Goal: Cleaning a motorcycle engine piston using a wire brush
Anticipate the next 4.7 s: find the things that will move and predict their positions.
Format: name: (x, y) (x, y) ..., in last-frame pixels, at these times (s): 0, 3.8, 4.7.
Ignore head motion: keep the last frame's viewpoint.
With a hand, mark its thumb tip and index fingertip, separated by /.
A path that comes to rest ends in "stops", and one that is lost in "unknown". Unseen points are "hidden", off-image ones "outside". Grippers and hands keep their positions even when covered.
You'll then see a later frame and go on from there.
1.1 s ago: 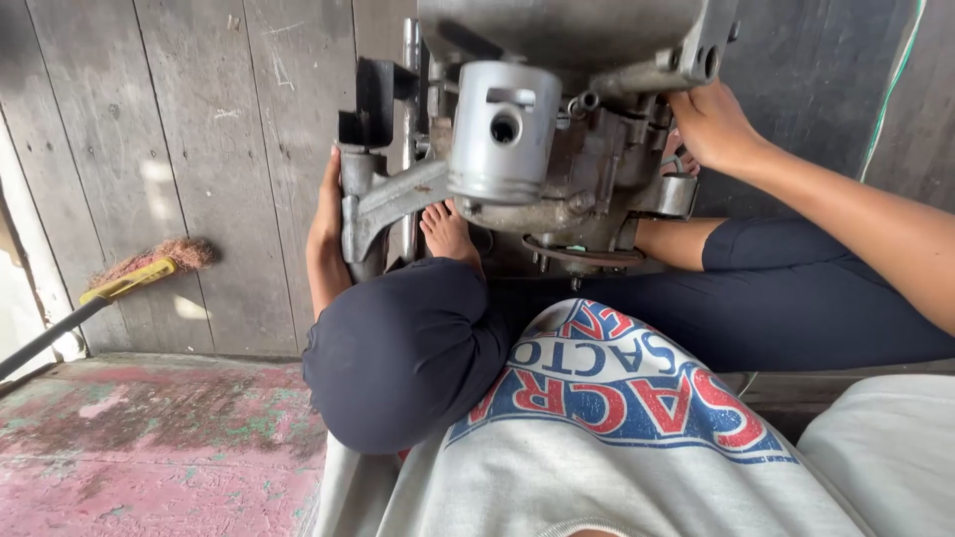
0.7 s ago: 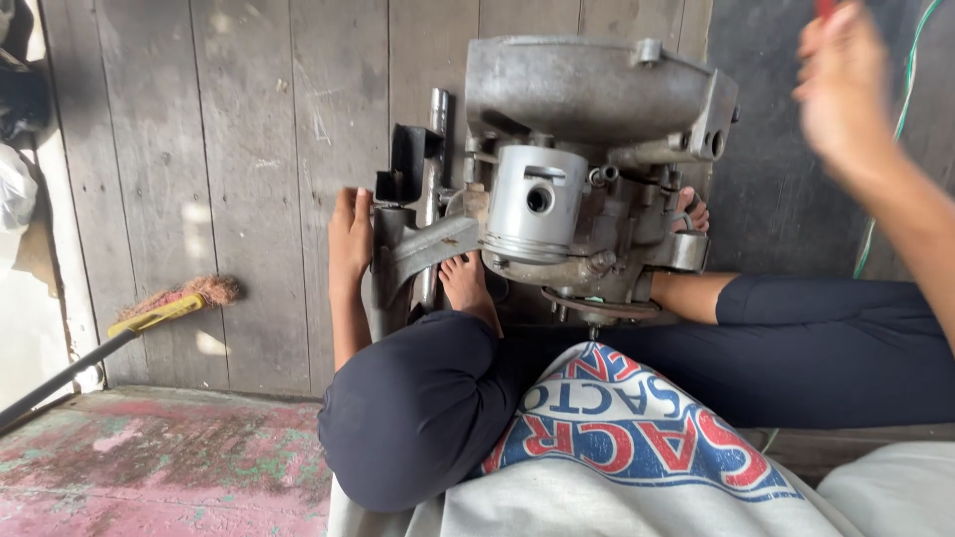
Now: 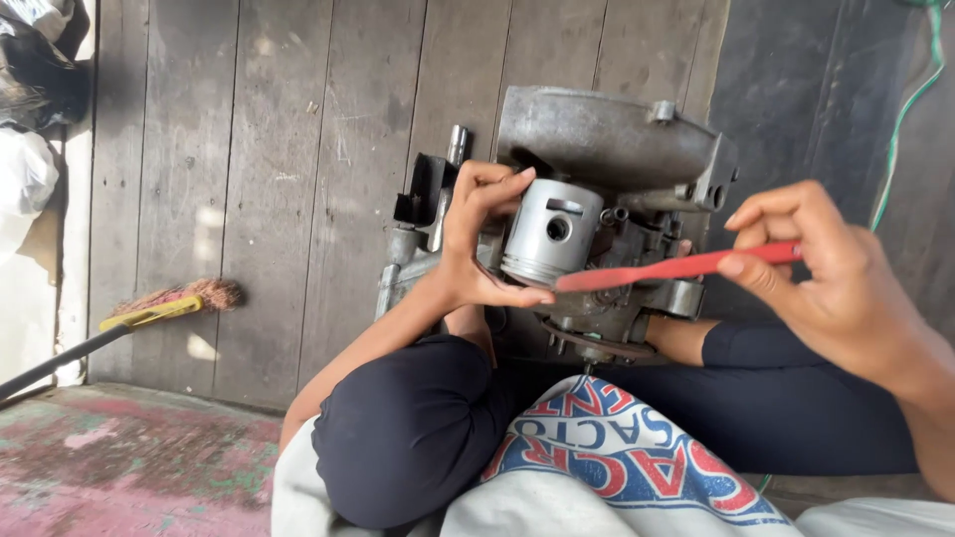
red-handled wire brush: (671, 268) hidden (660, 239)
silver engine piston: (552, 234) hidden (561, 253)
left hand: (558, 295)/(530, 178) (626, 269)/(658, 208) (530, 308)/(526, 192)
right hand: (734, 271)/(749, 225) (725, 303)/(671, 255) (731, 289)/(685, 247)

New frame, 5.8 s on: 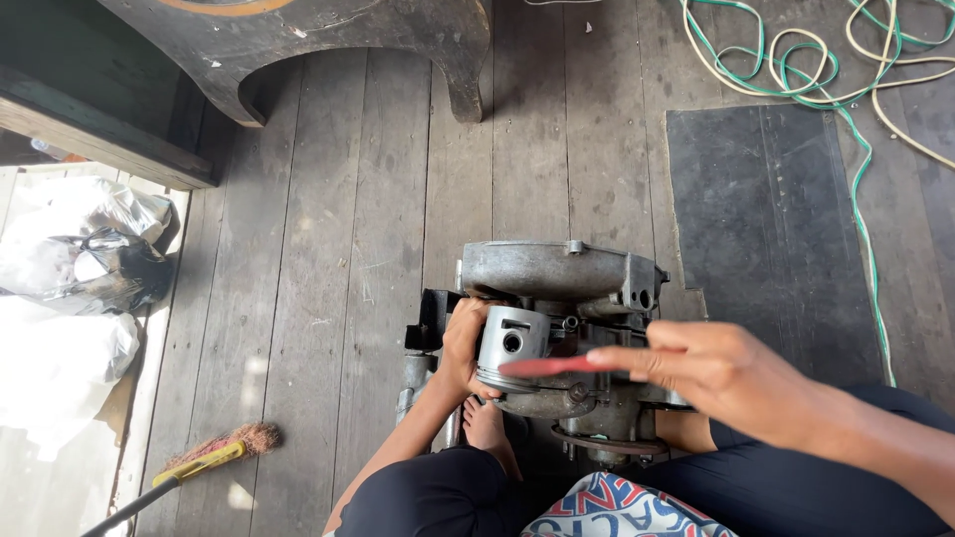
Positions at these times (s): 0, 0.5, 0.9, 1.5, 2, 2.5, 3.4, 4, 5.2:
red-handled wire brush: (579, 364) (585, 328) (586, 328) (558, 392) (567, 391) (568, 370) (576, 325) (562, 370) (580, 327)
right hand: (645, 379)/(594, 350) (647, 368)/(598, 335) (648, 366)/(599, 336) (628, 392)/(579, 367) (631, 397)/(582, 377) (635, 377)/(587, 352) (641, 359)/(596, 333) (633, 379)/(587, 352) (623, 365)/(592, 319)

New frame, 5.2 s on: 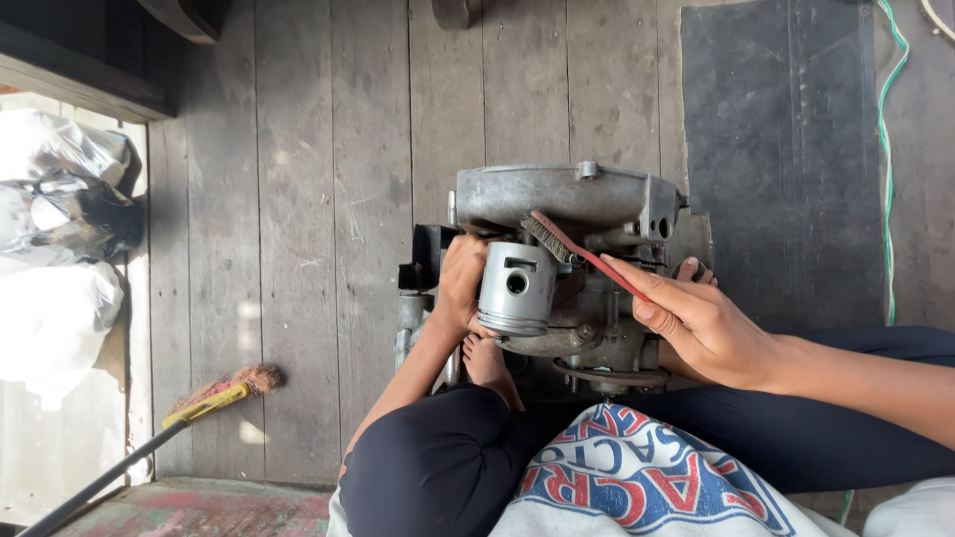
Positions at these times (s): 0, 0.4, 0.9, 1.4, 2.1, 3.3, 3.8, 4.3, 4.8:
red-handled wire brush: (594, 261) (593, 294) (592, 316) (596, 307) (594, 320) (604, 287) (605, 315) (590, 283) (569, 320)
silver engine piston: (516, 289) (517, 288) (515, 287) (516, 289) hidden (512, 288) (506, 304) (499, 297) (514, 298)
right hand: (642, 301)/(607, 252) (641, 300)/(607, 284) (632, 303)/(611, 318) (632, 299)/(616, 320) (633, 300)/(614, 329) (647, 288)/(623, 313) (651, 310)/(627, 321) (631, 317)/(590, 291) (623, 323)/(576, 305)

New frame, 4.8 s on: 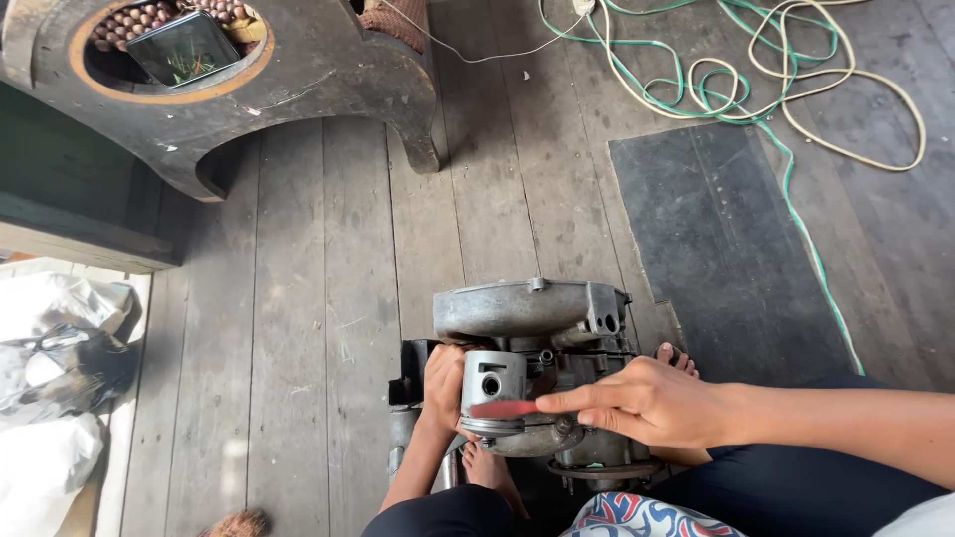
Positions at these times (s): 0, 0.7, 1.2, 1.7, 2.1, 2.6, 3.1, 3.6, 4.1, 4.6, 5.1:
red-handled wire brush: (534, 406) (538, 374) (535, 408) (538, 407) (531, 408) (537, 352) (531, 419) (532, 399) (535, 379) (535, 374) (534, 398)
left hand: (478, 442)/(476, 373) (473, 401)/(474, 381) (486, 388)/(476, 376) (480, 392)/(476, 378) (475, 415)/(477, 378) (475, 397)/(481, 378) (476, 392)/(482, 377) (474, 444)/(476, 375) stops
right hand: (582, 405)/(538, 391) (591, 398)/(544, 384) (593, 408)/(545, 391) (596, 409)/(548, 393) (588, 405)/(541, 391) (589, 383)/(542, 362) (591, 416)/(543, 401) (584, 412)/(539, 394) (581, 397)/(538, 378) (582, 383)/(545, 372) (581, 410)/(536, 395)

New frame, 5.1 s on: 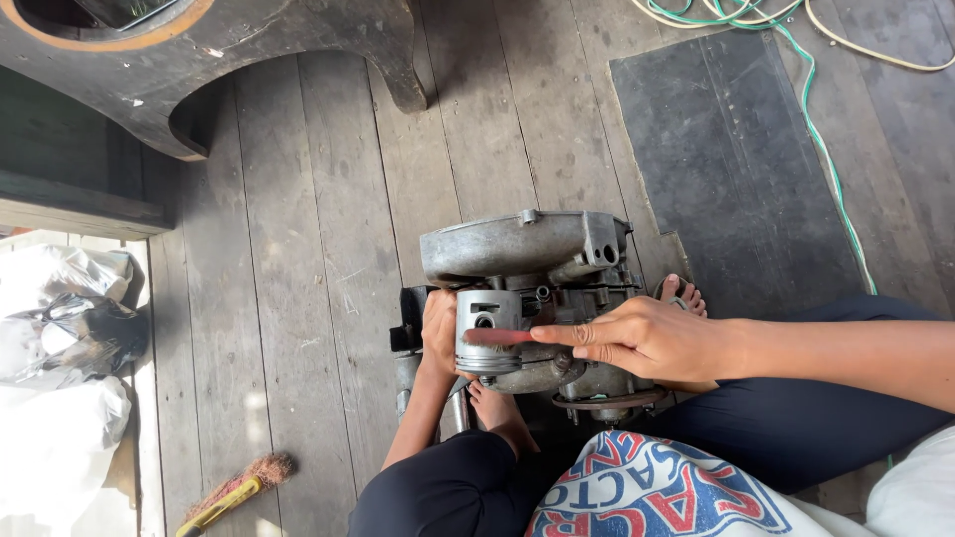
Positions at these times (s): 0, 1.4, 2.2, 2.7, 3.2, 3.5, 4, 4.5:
red-handled wire brush: (531, 336) (532, 357) (540, 308) (521, 306) (528, 309) (526, 362) (536, 299) (536, 324)
left hand: (475, 387)/(474, 317) (485, 348)/(474, 323) (451, 350)/(474, 307) (426, 360)/(469, 286) (474, 404)/(478, 299) (511, 397)/(471, 293) (527, 373)/(469, 288) (528, 380)/(474, 298)
right hand: (581, 344)/(533, 332) (586, 355)/(542, 351) (590, 324)/(543, 300) (568, 320)/(526, 300) (569, 314)/(529, 314) (565, 342)/(528, 350) (570, 316)/(538, 315) (575, 321)/(543, 319)

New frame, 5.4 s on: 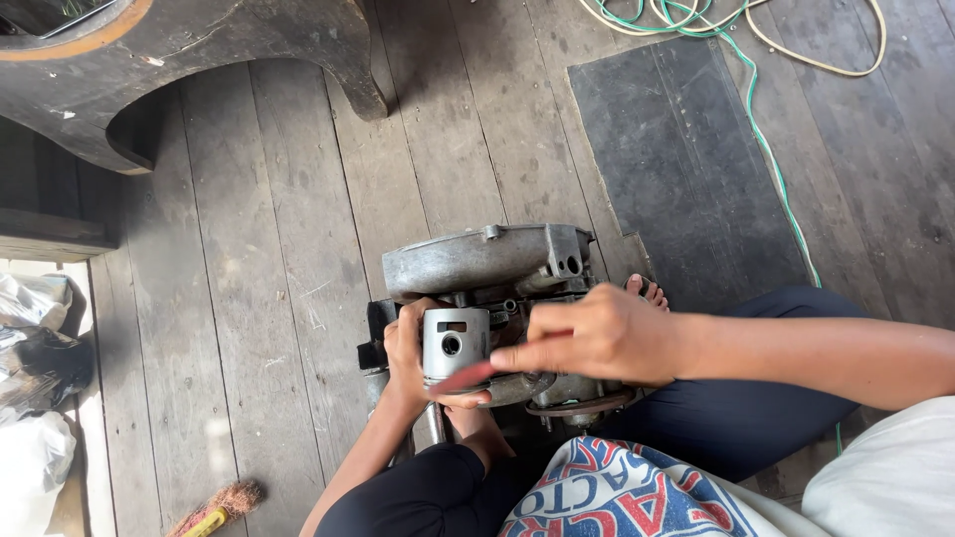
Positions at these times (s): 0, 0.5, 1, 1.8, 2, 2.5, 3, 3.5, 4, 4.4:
red-handled wire brush: (491, 367) (487, 361) (495, 316) (491, 344) (493, 320) (490, 373) (491, 324) (496, 301) (490, 340) (494, 323)
right hand: (532, 344)/(497, 347) (530, 343)/(491, 344) (532, 321)/(495, 320) (531, 336)/(492, 335) (531, 322)/(495, 318) (537, 347)/(496, 355) (534, 314)/(495, 329) (536, 307)/(496, 312) (535, 324)/(497, 332) (535, 321)/(496, 322)

